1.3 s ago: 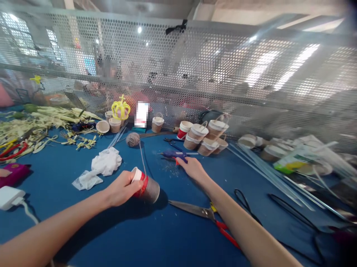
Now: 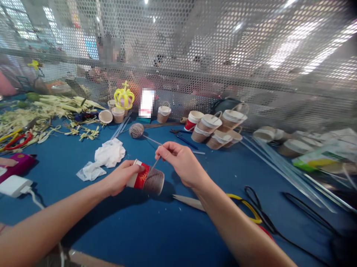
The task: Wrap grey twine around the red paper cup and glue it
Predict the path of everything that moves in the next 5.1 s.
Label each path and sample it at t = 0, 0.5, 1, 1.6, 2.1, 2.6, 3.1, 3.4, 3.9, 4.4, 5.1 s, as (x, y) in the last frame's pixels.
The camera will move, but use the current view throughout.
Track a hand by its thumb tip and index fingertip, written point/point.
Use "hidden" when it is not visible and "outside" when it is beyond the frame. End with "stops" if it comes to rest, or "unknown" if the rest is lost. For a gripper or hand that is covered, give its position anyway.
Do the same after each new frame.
red paper cup wrapped in twine: (147, 179) (150, 183) (151, 183) (152, 182) (151, 182) (144, 167) (144, 163) (144, 163) (144, 164) (143, 162) (145, 181)
grey twine: (158, 154) (157, 156) (155, 156) (152, 157) (154, 157) (143, 148) stops
left hand: (144, 169)/(143, 172) (147, 173)/(147, 179) (149, 176)/(148, 184) (148, 176)/(144, 186) (148, 176)/(144, 186) (140, 158)/(142, 162) (144, 170)/(146, 160) (145, 169)/(147, 161) (144, 167)/(147, 160) (143, 167)/(144, 162) (150, 167)/(148, 173)
right hand: (157, 148)/(158, 156) (155, 149)/(157, 157) (152, 154)/(154, 163) (149, 159)/(152, 167) (151, 157)/(153, 167) (154, 152)/(151, 156) (151, 158)/(150, 153) (150, 159)/(149, 155) (150, 160)/(149, 154) (149, 164)/(148, 152) (154, 197)/(152, 179)

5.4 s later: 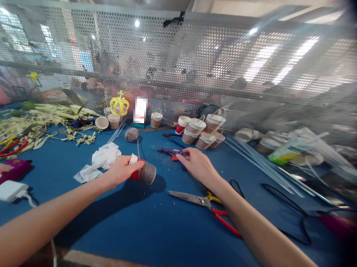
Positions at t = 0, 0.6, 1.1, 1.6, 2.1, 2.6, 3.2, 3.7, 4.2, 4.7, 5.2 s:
red paper cup wrapped in twine: (143, 171) (143, 172) (140, 173) (137, 174) (136, 173) (137, 175) (139, 176) stops
blue hot glue gun: (175, 154) (177, 144) (173, 162) (168, 176) (164, 179) (167, 176) (170, 171) (171, 168) (172, 166) stops
left hand: (145, 162)/(141, 171) (144, 167)/(145, 176) (140, 163)/(140, 174) (137, 165)/(135, 174) (138, 163)/(137, 174) (138, 163)/(135, 175) (138, 165)/(136, 178) (138, 165)/(136, 178) (139, 168)/(136, 180) stops
right hand: (176, 155)/(180, 154) (181, 155)/(179, 152) (169, 176)/(165, 175) (167, 182)/(164, 184) (166, 185)/(163, 187) (167, 181)/(165, 184) (167, 180)/(169, 184) (167, 180)/(177, 190) (167, 177)/(181, 189) stops

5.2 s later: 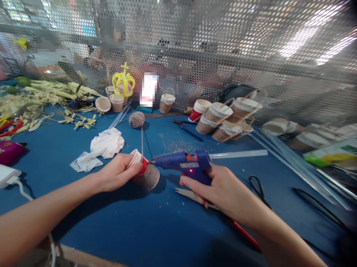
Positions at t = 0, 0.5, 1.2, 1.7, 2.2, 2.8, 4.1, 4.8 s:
red paper cup wrapped in twine: (144, 171) (144, 171) (143, 170) (140, 168) (141, 166) (144, 170) (145, 171) (149, 179)
blue hot glue gun: (187, 163) (187, 166) (186, 171) (179, 182) (174, 190) (184, 168) (182, 140) (185, 146)
grey twine: (142, 140) (142, 140) (142, 140) (142, 140) (142, 140) (142, 140) (142, 140) (159, 149)
left hand: (142, 163)/(138, 176) (142, 161)/(138, 175) (143, 160)/(140, 173) (143, 159)/(143, 173) (142, 158)/(141, 172) (143, 158)/(141, 172) (144, 162)/(140, 176) (149, 166)/(146, 176)
right hand: (179, 177)/(199, 197) (181, 179)/(195, 194) (179, 182)/(188, 193) (182, 188)/(178, 193) (178, 192)/(170, 193) (180, 178)/(185, 189) (182, 140)/(186, 145) (156, 147)/(155, 151)

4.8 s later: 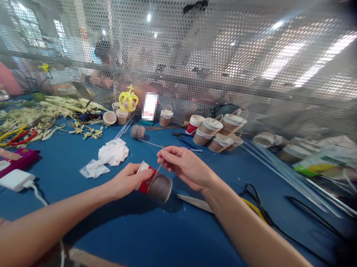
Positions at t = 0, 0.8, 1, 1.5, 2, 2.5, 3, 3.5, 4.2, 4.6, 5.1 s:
red paper cup wrapped in twine: (154, 183) (158, 190) (158, 189) (158, 189) (158, 188) (152, 175) (149, 170) (152, 171) (150, 187) (150, 185) (151, 184)
grey twine: (162, 156) (164, 162) (163, 162) (159, 161) (157, 162) (145, 154) stops
left hand: (154, 171)/(151, 181) (158, 182)/(158, 187) (157, 182)/(158, 187) (156, 185)/(156, 191) (156, 185)/(153, 191) (149, 166)/(151, 169) (149, 162)/(152, 163) (150, 166)/(154, 166) (156, 172)/(152, 180) stops
right hand: (160, 153)/(159, 157) (161, 159)/(161, 159) (160, 159)/(161, 161) (157, 164)/(158, 165) (156, 166)/(155, 168) (162, 156)/(160, 159) (154, 171)/(153, 156) (164, 159)/(162, 154) (160, 200)/(162, 181) (160, 201)/(162, 182) (162, 198)/(165, 178)

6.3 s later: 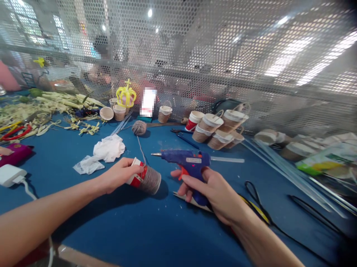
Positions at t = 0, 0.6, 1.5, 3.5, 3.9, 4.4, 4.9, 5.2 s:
blue hot glue gun: (188, 163) (193, 169) (181, 190) (183, 192) (188, 187) (189, 181) (188, 178) (188, 186)
left hand: (146, 167)/(147, 174) (146, 166)/(145, 175) (145, 166)/(148, 178) (146, 168)/(152, 179) (145, 170)/(151, 183) (144, 173)/(146, 184) (144, 174)/(140, 187) (146, 170)/(148, 182)
right hand: (180, 174)/(174, 175) (178, 176)/(180, 184) (175, 196)/(177, 200) (178, 194)/(180, 201) (181, 194)/(179, 199) (181, 190)/(178, 198) (179, 187)/(185, 201) (180, 191)/(179, 199)

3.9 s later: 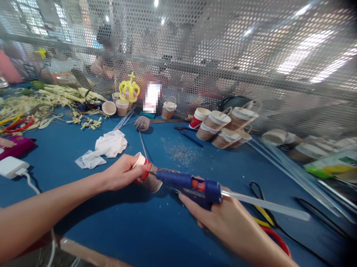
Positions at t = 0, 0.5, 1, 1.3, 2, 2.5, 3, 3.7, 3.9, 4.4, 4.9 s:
blue hot glue gun: (192, 187) (193, 181) (193, 178) (193, 185) (187, 196) (184, 200) (180, 201) (186, 198) (183, 203) (188, 194) (190, 181)
left hand: (148, 167)/(153, 180) (146, 170)/(148, 181) (146, 171)/(142, 184) (148, 167)/(150, 180) (150, 167)/(158, 179) (149, 165)/(152, 176) (147, 164)/(147, 174) (149, 165)/(153, 177) (148, 163)/(144, 175) (148, 165)/(154, 177) (147, 167)/(148, 180)
right hand: (184, 194)/(181, 198) (184, 189)/(180, 197) (183, 186)/(188, 200) (183, 190)/(182, 198) (179, 200)/(185, 208) (180, 203)/(185, 210) (180, 204)/(180, 211) (182, 202)/(183, 208) (181, 205)/(182, 212) (182, 196)/(186, 206) (184, 185)/(185, 193)

